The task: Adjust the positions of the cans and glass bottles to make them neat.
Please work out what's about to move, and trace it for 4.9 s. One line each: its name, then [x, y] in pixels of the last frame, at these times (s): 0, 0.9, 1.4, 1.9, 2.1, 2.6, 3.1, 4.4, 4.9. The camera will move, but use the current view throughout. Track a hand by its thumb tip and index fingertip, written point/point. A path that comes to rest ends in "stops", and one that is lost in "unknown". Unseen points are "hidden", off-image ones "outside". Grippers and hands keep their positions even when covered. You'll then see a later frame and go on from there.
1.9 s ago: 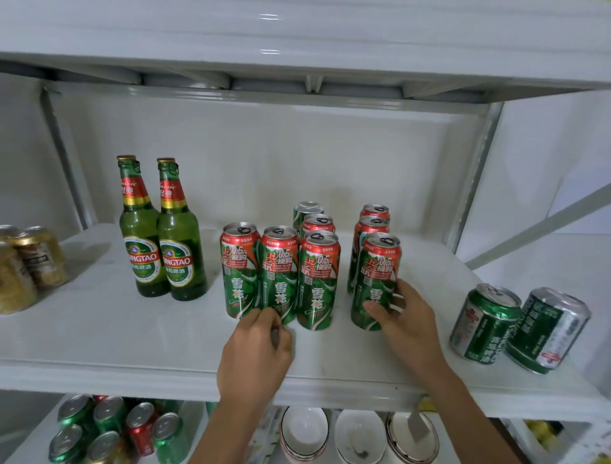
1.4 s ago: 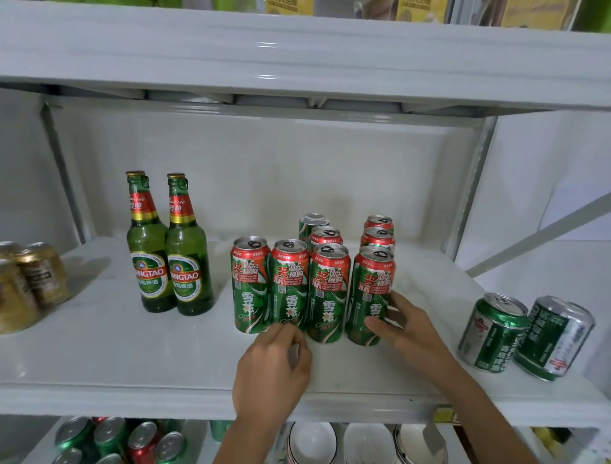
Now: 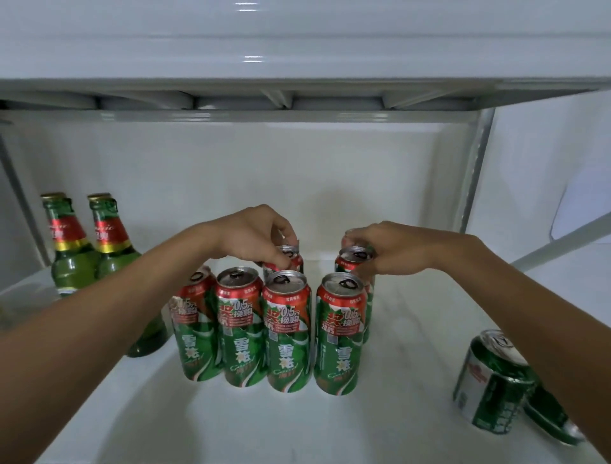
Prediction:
tall green and red Snow beer can: [355, 269] [337, 268] stops
tall green and red Snow beer can: [275, 250] [275, 250] [275, 250] [275, 250] [281, 249] [265, 254] [230, 261] [234, 260] [237, 258]
left hand: [289, 268]/[296, 248] [309, 258]/[292, 247] [316, 265]/[289, 256] [272, 248]/[299, 227] [270, 259]/[303, 235] [274, 259]/[284, 236] [228, 273]/[224, 249] [222, 289]/[237, 277] [229, 278]/[242, 257]
right hand: [347, 277]/[349, 263] [333, 266]/[333, 259] [324, 267]/[323, 256] [359, 253]/[353, 222] [365, 265]/[350, 227] [359, 266]/[347, 233] [359, 265]/[346, 233] [362, 269]/[347, 235] [354, 261]/[346, 233]

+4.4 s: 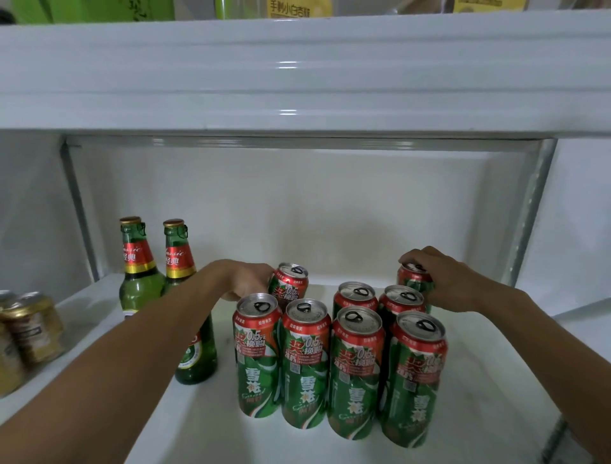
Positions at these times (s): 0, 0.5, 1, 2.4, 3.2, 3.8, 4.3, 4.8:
tall green and red Snow beer can: [287, 287] [294, 287] [260, 283] [270, 288] [265, 287] stops
tall green and red Snow beer can: [414, 283] [415, 281] [394, 257] [310, 287] stops
short green Tsingtao can: [582, 457] [582, 457] [582, 457] [582, 457] [582, 457] [582, 457] [582, 457] [577, 440]
left hand: [276, 318]/[288, 304] [286, 307]/[296, 284] [250, 295]/[274, 274] [256, 294]/[288, 282] [271, 287]/[282, 281] [298, 269]/[298, 264] [517, 320]/[521, 311] outside
right hand: [419, 302]/[401, 266] [411, 294]/[401, 263] [386, 253]/[383, 222] [293, 290]/[292, 275] [311, 293]/[298, 294] [340, 257]/[334, 257] [570, 296]/[553, 295] outside

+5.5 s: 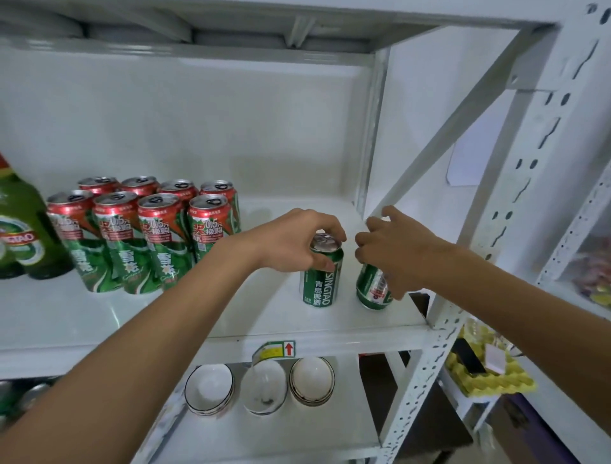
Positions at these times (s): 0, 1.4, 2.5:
short green Tsingtao can: [322, 272] [304, 265] [309, 256]
short green and silver Tsingtao can: [375, 281] [354, 266] [348, 257]
left hand: [334, 264]/[343, 238] [306, 282]/[311, 223] [314, 275]/[312, 217]
right hand: [388, 288]/[363, 255] [356, 275]/[359, 251] [344, 266]/[346, 237]

